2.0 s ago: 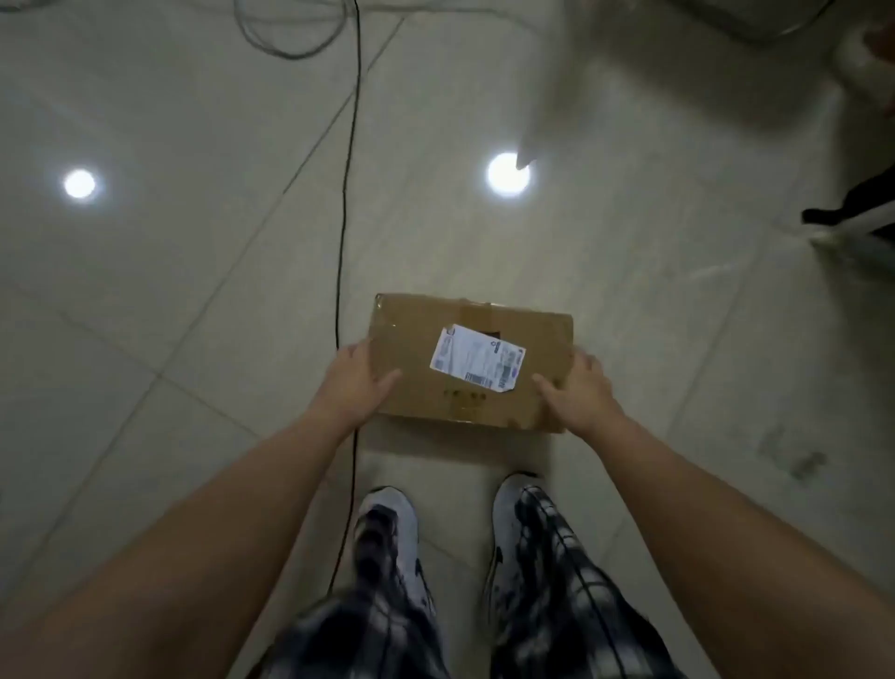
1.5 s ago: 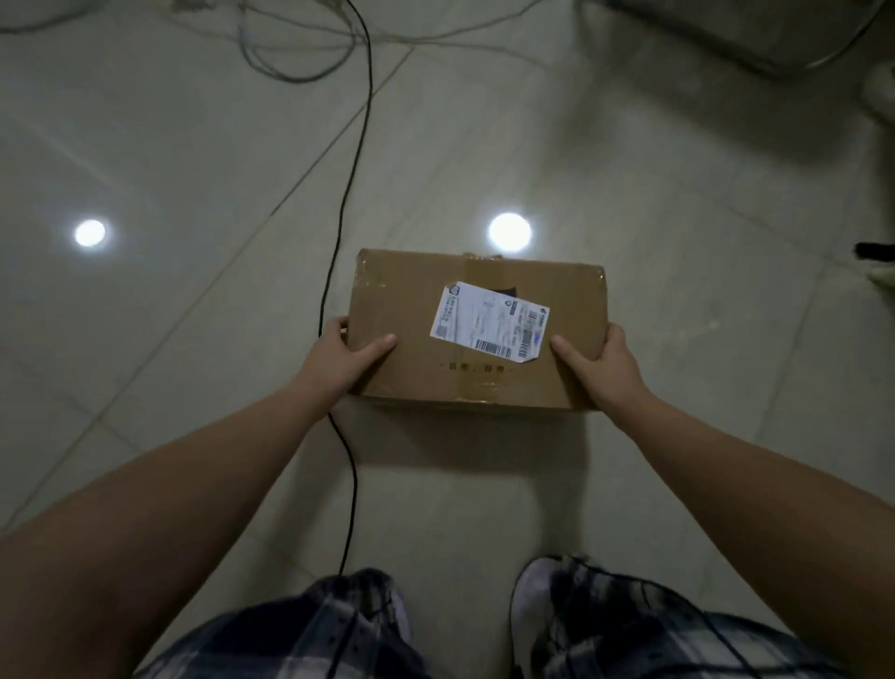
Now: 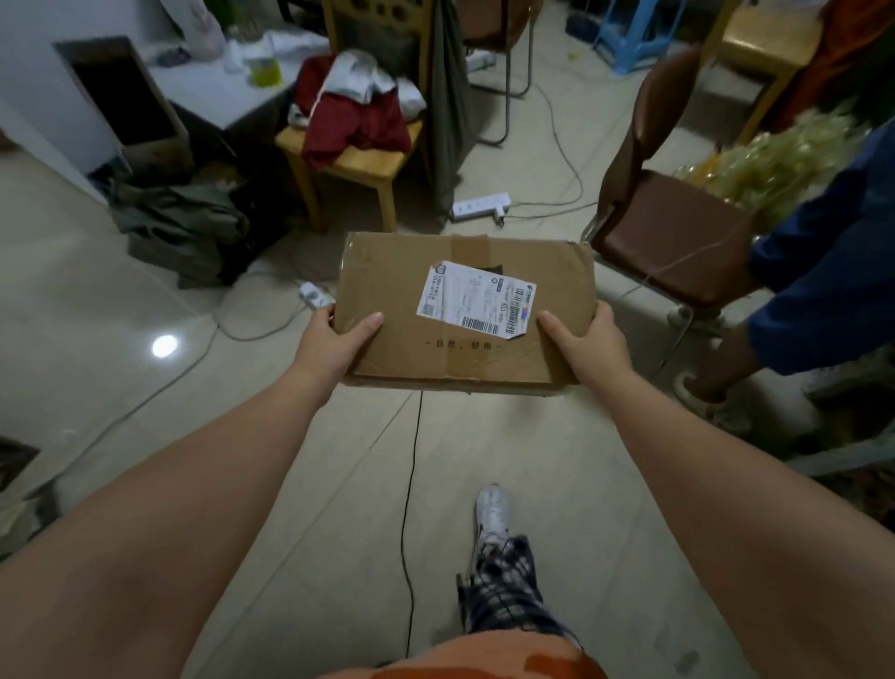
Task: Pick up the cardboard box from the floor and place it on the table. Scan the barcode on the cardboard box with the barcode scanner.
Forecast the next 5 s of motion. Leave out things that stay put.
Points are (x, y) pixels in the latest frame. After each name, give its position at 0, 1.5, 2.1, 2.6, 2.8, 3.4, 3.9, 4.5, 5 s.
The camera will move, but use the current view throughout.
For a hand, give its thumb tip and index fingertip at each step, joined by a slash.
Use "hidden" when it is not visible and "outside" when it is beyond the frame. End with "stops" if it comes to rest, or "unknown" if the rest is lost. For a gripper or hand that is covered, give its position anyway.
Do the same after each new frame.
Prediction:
large cardboard box with white label: (466, 311) outside outside outside outside outside outside outside outside
left hand: (380, 312)/(344, 302) outside outside outside outside outside outside outside outside
right hand: (542, 311)/(581, 305) outside outside outside outside outside outside outside outside

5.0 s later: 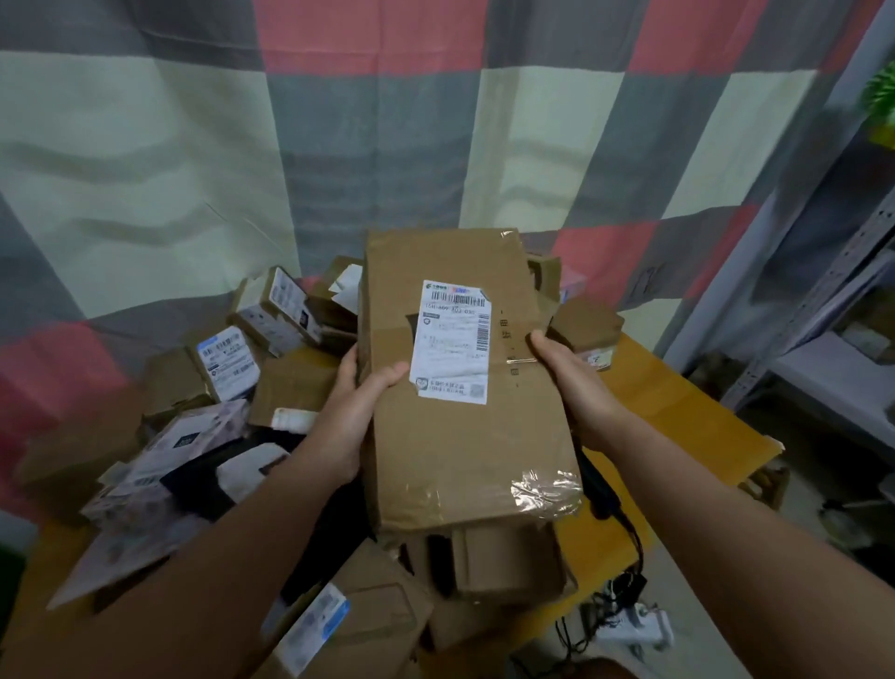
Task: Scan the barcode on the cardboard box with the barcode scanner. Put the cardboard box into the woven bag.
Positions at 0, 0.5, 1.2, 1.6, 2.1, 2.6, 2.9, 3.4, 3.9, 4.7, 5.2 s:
large cardboard box with white label: (464, 375) (474, 375) (506, 407) (535, 424) (529, 419) (530, 472) outside outside hidden outside outside
black corded barcode scanner: (594, 483) (575, 459) (666, 451) (785, 530) (798, 548) (795, 576) outside outside outside outside outside
left hand: (409, 362)/(380, 336) (438, 393)/(397, 361) (500, 459)/(410, 420) (537, 474)/(438, 445) (520, 473)/(440, 448) (520, 541)/(435, 531) outside outside unknown
right hand: (526, 334)/(509, 339) (553, 469)/(563, 468) (622, 429)/(620, 428) (672, 465)/(672, 479) (682, 479)/(672, 500) (693, 533)/(667, 450) outside outside outside outside outside

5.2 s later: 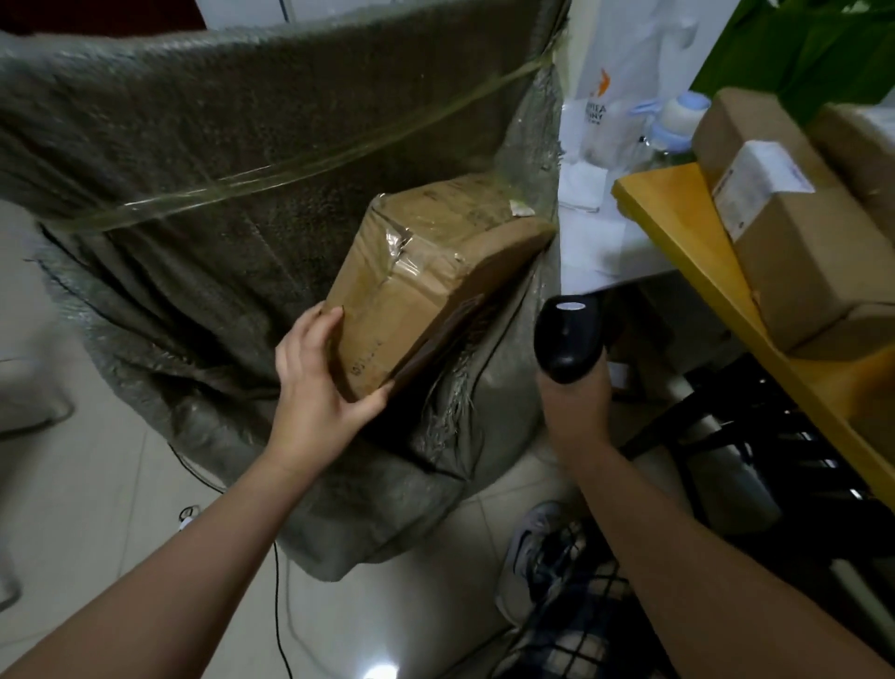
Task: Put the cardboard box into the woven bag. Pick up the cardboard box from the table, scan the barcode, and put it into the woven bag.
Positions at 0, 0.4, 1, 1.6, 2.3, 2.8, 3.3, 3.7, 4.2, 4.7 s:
large cardboard box with white label: (431, 283) (419, 415) (461, 430) (402, 374) (426, 415) hidden hidden hidden hidden hidden
black corded barcode scanner: (569, 337) (649, 349) (636, 353) (642, 367) (598, 375) (638, 387) hidden hidden hidden hidden
left hand: (397, 383)/(337, 303) (386, 482)/(335, 382) (437, 449)/(409, 345) (418, 430)/(405, 323) (425, 405)/(428, 366) (529, 376)/(530, 334) outside outside outside unknown
right hand: (537, 365)/(568, 334) (602, 385)/(654, 340) (589, 390)/(639, 346) (601, 402)/(641, 381) (574, 397)/(599, 382) (595, 417)/(632, 381) unknown

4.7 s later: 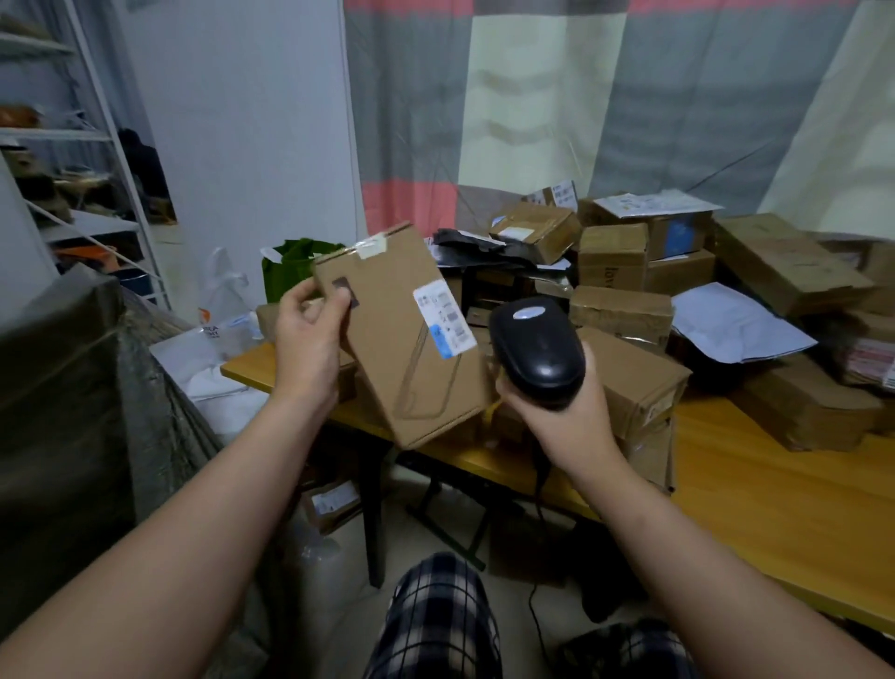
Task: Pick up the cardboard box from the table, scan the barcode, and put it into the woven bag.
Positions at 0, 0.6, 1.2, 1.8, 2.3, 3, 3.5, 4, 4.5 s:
black corded barcode scanner: (537, 357) (581, 344) (532, 381) (530, 390) (499, 385) (199, 545) (223, 552) (262, 516) (470, 442)
flat cardboard box with phone case drawing: (406, 333) (449, 354) (446, 276) (444, 274) (422, 281) (86, 560) (160, 610) hidden hidden
left hand: (345, 287)/(326, 278) (427, 329)/(412, 304) (374, 323)/(372, 308) (381, 316)/(364, 297) (356, 332)/(350, 323) (22, 663)/outside (118, 624)/(96, 617) (185, 565)/(174, 547) (396, 427)/(392, 392)
right hand: (494, 390)/(535, 338) (523, 371)/(554, 342) (497, 400)/(510, 386) (497, 407)/(512, 391) (468, 413)/(478, 393) (180, 583)/(205, 558) (202, 581)/(227, 554) (247, 540)/(261, 534) (440, 471)/(454, 447)

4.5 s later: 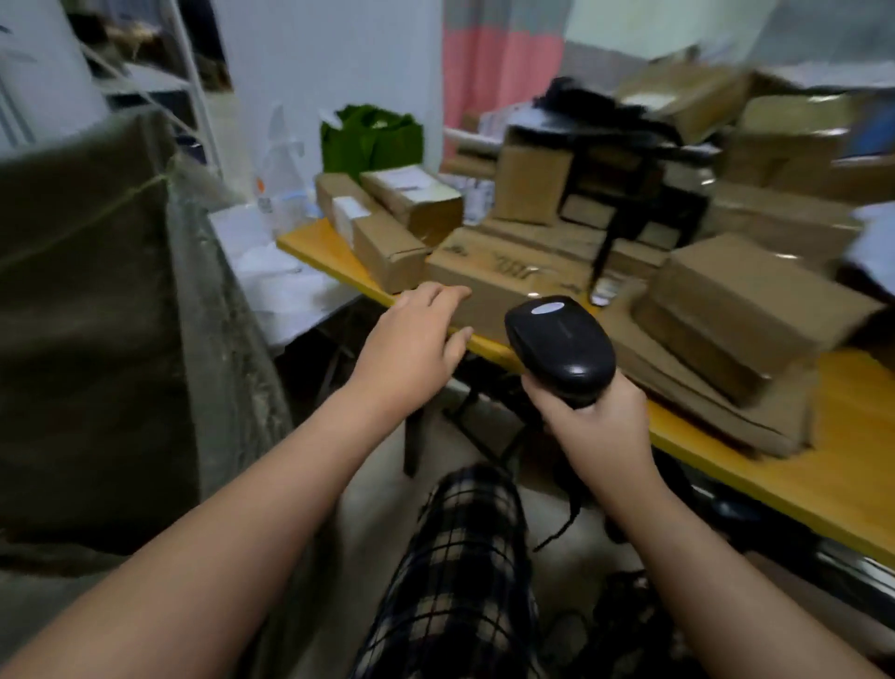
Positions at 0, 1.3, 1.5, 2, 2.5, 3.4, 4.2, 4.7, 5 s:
black corded barcode scanner: (561, 353) outside outside outside (883, 345) outside outside (740, 291) (408, 322)
small taped cardboard box with white and blue label: (748, 316) (700, 281) (702, 265) (680, 273) (695, 254) (680, 232) (654, 223) (562, 217) (297, 277)
left hand: (469, 324)/(467, 284) (627, 186)/(666, 232) (632, 230)/(658, 217) (601, 252)/(647, 211) (689, 221)/(647, 197) (664, 282)/(645, 239) (654, 273)/(630, 236) (585, 295)/(534, 236) (314, 346)/(256, 309)
right hand: (519, 381)/(538, 357) outside/(863, 326) outside (884, 316)/(839, 293) (779, 343)/(821, 299) (854, 288)/outside (825, 325)/(837, 319) (659, 317)/(712, 262) (374, 367)/(388, 342)

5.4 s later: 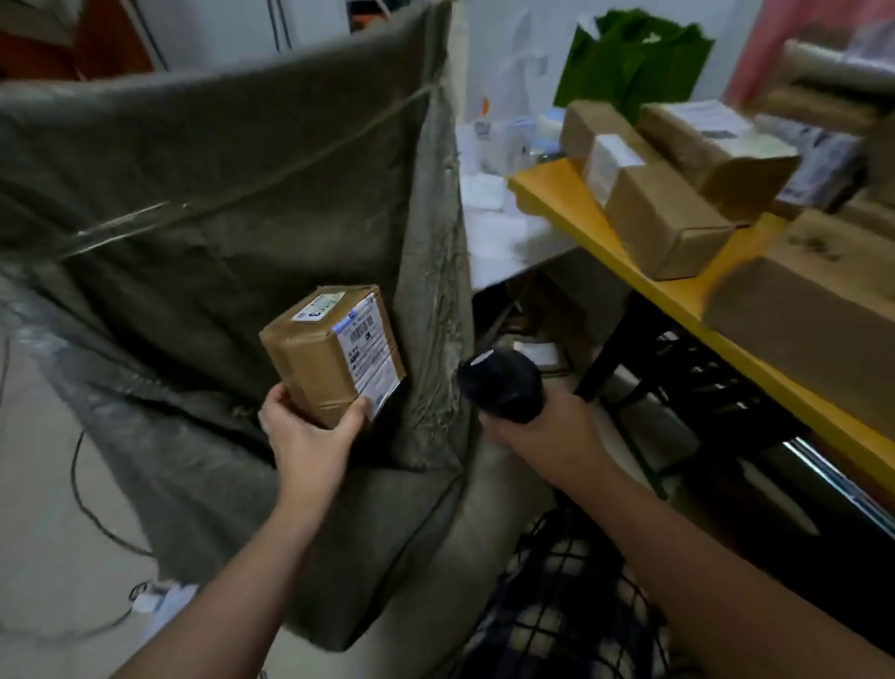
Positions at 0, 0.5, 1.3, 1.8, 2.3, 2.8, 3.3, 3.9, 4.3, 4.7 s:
black corded barcode scanner: (501, 385) (516, 344) (554, 360) outside outside outside outside outside outside outside
small taped cardboard box with white and blue label: (336, 354) (452, 387) hidden hidden hidden hidden hidden hidden hidden hidden
cardboard box with 070 label and black print: (811, 311) (811, 311) (811, 311) (811, 311) (893, 326) (858, 336) outside outside outside outside
left hand: (372, 400)/(292, 382) (451, 415)/(426, 389) (475, 346)/(462, 313) (804, 366)/(787, 290) (785, 450)/outside (774, 410)/outside outside outside/(824, 271) outside/(813, 261) outside/(822, 260)
right hand: (478, 415)/(494, 393) (483, 374)/(510, 339) (537, 382)/(550, 358) outside outside outside outside outside outside outside

